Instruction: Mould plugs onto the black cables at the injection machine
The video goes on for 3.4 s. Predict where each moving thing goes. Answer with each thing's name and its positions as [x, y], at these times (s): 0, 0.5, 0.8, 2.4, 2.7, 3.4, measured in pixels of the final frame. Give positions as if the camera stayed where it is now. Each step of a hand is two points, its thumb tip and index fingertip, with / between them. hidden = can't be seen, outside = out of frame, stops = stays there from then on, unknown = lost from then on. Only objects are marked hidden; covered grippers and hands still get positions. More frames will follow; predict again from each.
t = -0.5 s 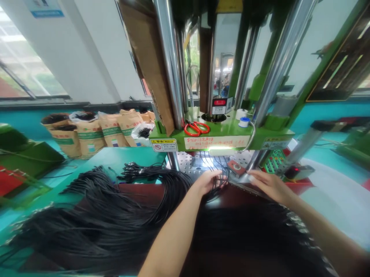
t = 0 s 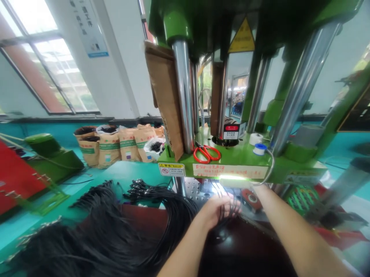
small bunch of black cables with moulded plugs: [225, 209] [241, 227] [235, 246] hidden hidden hidden
thick bundle of black cables with moulded plugs: [178, 223] [178, 223] [178, 223] [178, 223] [169, 245] [173, 242]
left hand: [232, 198]/[233, 200] [236, 202]/[254, 210] [246, 226]/[250, 239] unknown

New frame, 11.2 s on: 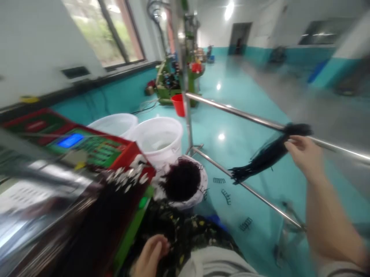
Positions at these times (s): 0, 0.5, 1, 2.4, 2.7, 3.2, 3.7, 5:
large bundle of black cables with metal connectors: [87, 235] outside outside outside outside stops
small bunch of black cables with metal connectors: hidden hidden hidden hidden [84, 234] [64, 205] [53, 207] [63, 224]
left hand: [164, 240]/[164, 237] outside outside outside outside outside/[9, 274] outside outside/[63, 267]
right hand: [289, 141]/[290, 136] [101, 216]/[70, 216] [92, 228]/[78, 219] [38, 254]/[8, 259] [59, 194]/[41, 206] [84, 169]/[78, 169] [76, 210]/[73, 205] [52, 204]/[48, 196]

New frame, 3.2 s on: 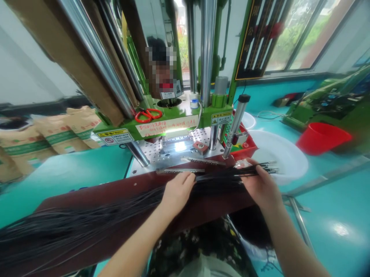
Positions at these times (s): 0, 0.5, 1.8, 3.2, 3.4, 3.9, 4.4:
small bunch of black cables with metal connectors: [231, 173] [223, 166] [228, 186] [239, 187] [238, 188] [235, 214] [204, 201]
left hand: [192, 182]/[194, 178] [190, 175]/[191, 172] [203, 205]/[208, 205] [225, 195]/[219, 200] [223, 199]/[217, 205] [223, 237]/[225, 239] [208, 197]/[211, 204]
right hand: [258, 164]/[251, 158] [236, 184]/[228, 174] [237, 173]/[236, 164] [273, 170]/[277, 175] [266, 171]/[267, 172] [232, 186]/[226, 191] [202, 170]/[193, 165]

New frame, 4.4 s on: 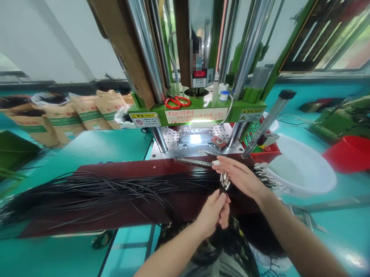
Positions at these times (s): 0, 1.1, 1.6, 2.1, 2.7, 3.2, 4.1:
small bunch of black cables with metal connectors: [223, 196] [183, 193] [200, 198] [209, 199] [205, 196] [207, 196] [204, 196]
slotted metal jig bar: [195, 162] [198, 162] [205, 171] [210, 172] [209, 171] [211, 171] [208, 173]
left hand: [228, 194]/[229, 201] [187, 177]/[188, 184] [207, 190]/[206, 196] [218, 196]/[217, 203] [209, 190]/[212, 192] [216, 190]/[211, 195] [212, 185]/[208, 195]
right hand: [227, 166]/[216, 159] [214, 166]/[209, 164] [215, 191]/[212, 188] [221, 187]/[214, 182] stops

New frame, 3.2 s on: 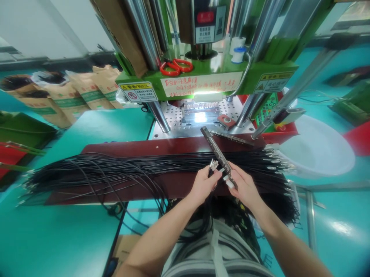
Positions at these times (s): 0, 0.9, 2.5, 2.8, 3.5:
small bunch of black cables with metal connectors: [212, 177] [209, 177] [205, 179] [207, 179] [204, 182]
slotted metal jig bar: [217, 152] [214, 154] [212, 160] [213, 158] [210, 160]
left hand: [222, 171]/[216, 176] [218, 166]/[213, 176] [204, 160]/[204, 166] [199, 158]/[199, 169] [202, 157]/[199, 169]
right hand: [231, 169]/[224, 162] [228, 170]/[222, 163] [224, 173]/[219, 166] [227, 171]/[222, 165] [224, 174]/[218, 166]

